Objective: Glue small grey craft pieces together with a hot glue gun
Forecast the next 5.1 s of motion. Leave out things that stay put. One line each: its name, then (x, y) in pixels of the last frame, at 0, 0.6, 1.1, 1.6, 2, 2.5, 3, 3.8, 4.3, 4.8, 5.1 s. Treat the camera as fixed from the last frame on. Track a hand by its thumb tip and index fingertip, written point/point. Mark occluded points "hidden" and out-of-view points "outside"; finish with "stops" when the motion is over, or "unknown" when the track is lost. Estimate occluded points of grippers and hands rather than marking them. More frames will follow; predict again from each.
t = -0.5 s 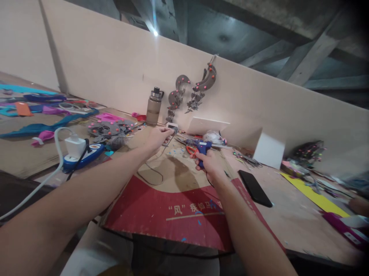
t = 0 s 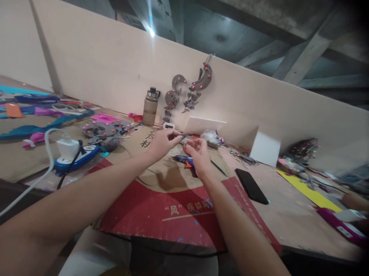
small grey craft piece with string: (183, 136) (184, 141) (187, 143) (190, 146) (185, 146) (187, 146) (187, 148) (164, 128) (166, 131) (165, 128) (163, 128)
left hand: (182, 138)/(183, 138) (183, 141)/(182, 145) (185, 144)/(184, 147) (189, 147)/(189, 147) (183, 149)/(183, 150) (185, 148)/(184, 151) (187, 152)/(186, 153) (165, 128)/(164, 130) (167, 133)/(168, 135) (165, 129)/(165, 131) (164, 130)/(164, 133)

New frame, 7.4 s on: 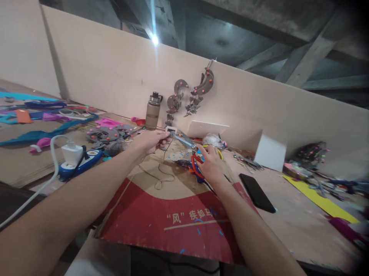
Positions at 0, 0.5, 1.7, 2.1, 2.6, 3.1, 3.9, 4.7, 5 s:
red and yellow handled scissors: (195, 150) (195, 150) (191, 151) (191, 152) (177, 173) (175, 183) stops
small grey craft piece with string: (172, 134) (171, 135) (171, 137) (171, 137) (158, 128) (179, 135) (192, 151) (181, 137) (179, 136)
left hand: (171, 134)/(170, 138) (170, 134)/(170, 137) (172, 135)/(171, 139) (171, 135)/(171, 140) (158, 126)/(158, 129) (180, 135)/(178, 139) (193, 152)/(189, 155) (182, 139)/(179, 139) (180, 137)/(177, 136)
right hand: (198, 159)/(197, 145) (198, 158)/(197, 145) (196, 159)/(193, 147) (197, 160)/(192, 148) (185, 177)/(178, 170) (189, 158)/(185, 155) (194, 153)/(194, 155) (196, 166)/(198, 164) (190, 167)/(190, 163)

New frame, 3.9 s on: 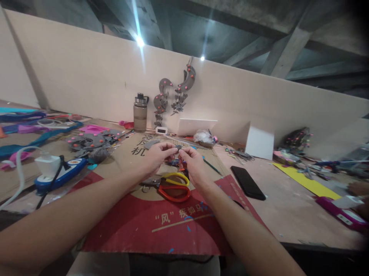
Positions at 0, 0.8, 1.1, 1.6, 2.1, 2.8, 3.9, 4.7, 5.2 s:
red and yellow handled scissors: (162, 184) (162, 184) (162, 184) (161, 178) (178, 151) (179, 150) (180, 150) (191, 145) (191, 145)
small grey craft piece with string: (178, 149) (166, 136) (163, 135) (157, 126) (157, 128) (159, 130) (160, 130) (163, 164) (151, 162)
left hand: (179, 150)/(176, 153) (167, 138)/(164, 138) (164, 136)/(162, 136) (155, 125)/(155, 124) (156, 128)/(156, 127) (163, 138)/(164, 134) (166, 137)/(164, 138) (159, 169)/(159, 169) (146, 165)/(152, 161)
right hand: (180, 150)/(181, 153) (186, 164)/(188, 162) (178, 165)/(180, 162) (171, 186)/(163, 169) (181, 162)/(176, 145) (183, 159)/(179, 145) (184, 157)/(181, 145) (191, 149)/(190, 140) (188, 148)/(190, 141)

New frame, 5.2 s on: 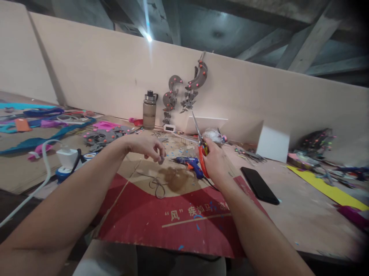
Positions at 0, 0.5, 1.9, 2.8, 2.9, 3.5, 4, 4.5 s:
red and yellow handled scissors: (201, 143) (195, 148) (194, 148) (200, 144) (203, 144) (205, 145) (204, 146) (201, 146)
small grey craft piece with string: (161, 159) (175, 138) (171, 127) (179, 134) (183, 137) (192, 147) (191, 150) (188, 151)
left hand: (156, 162)/(162, 158) (176, 141)/(176, 142) (173, 130)/(170, 130) (180, 136)/(181, 130) (183, 140)/(185, 134) (184, 151)/(189, 147) (190, 150)/(189, 151) (188, 156)/(189, 155)
right hand: (198, 147)/(199, 140) (189, 151)/(190, 146) (188, 151)/(190, 144) (191, 148)/(193, 142) (191, 148)/(195, 140) (195, 147)/(197, 146) (193, 148)/(197, 145) (190, 150)/(195, 142)

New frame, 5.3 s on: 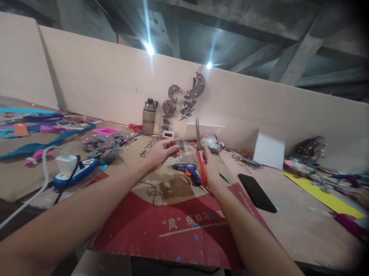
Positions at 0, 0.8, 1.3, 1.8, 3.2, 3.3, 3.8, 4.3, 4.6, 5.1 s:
red and yellow handled scissors: (200, 150) (188, 156) (189, 159) (189, 155) (188, 159) (188, 158) (192, 153) (190, 155) stops
small grey craft piece with string: (179, 145) (169, 133) (168, 132) (168, 131) (167, 131) (167, 131) (168, 134) (171, 138) stops
left hand: (181, 148)/(184, 142) (170, 137)/(171, 129) (170, 137)/(171, 130) (169, 135)/(170, 129) (170, 136)/(168, 129) (169, 136)/(169, 129) (170, 137)/(171, 132) (172, 142)/(174, 139) (173, 145)/(175, 142) (174, 145)/(176, 145)
right hand: (193, 153)/(194, 147) (193, 163)/(190, 150) (193, 163)/(189, 151) (191, 162)/(189, 149) (192, 164)/(188, 153) (192, 164)/(187, 153) (194, 160)/(193, 148) (193, 161)/(190, 148) stops

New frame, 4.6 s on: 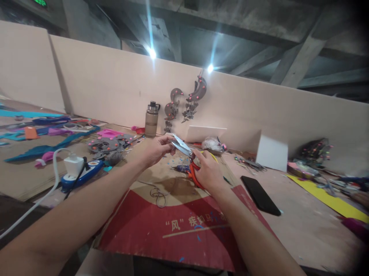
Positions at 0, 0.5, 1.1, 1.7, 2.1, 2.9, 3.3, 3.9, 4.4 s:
small grey craft piece with string: (174, 141) (174, 141) (174, 142) (175, 144) (175, 143) (175, 143) (175, 145) (178, 155) (179, 151)
left hand: (176, 147)/(177, 144) (177, 147)/(178, 147) (177, 148)/(177, 149) (177, 146)/(177, 148) (176, 145)/(175, 146) (176, 147)/(176, 149) (180, 150)/(179, 150) (179, 158)/(179, 159) (182, 154)/(181, 156)

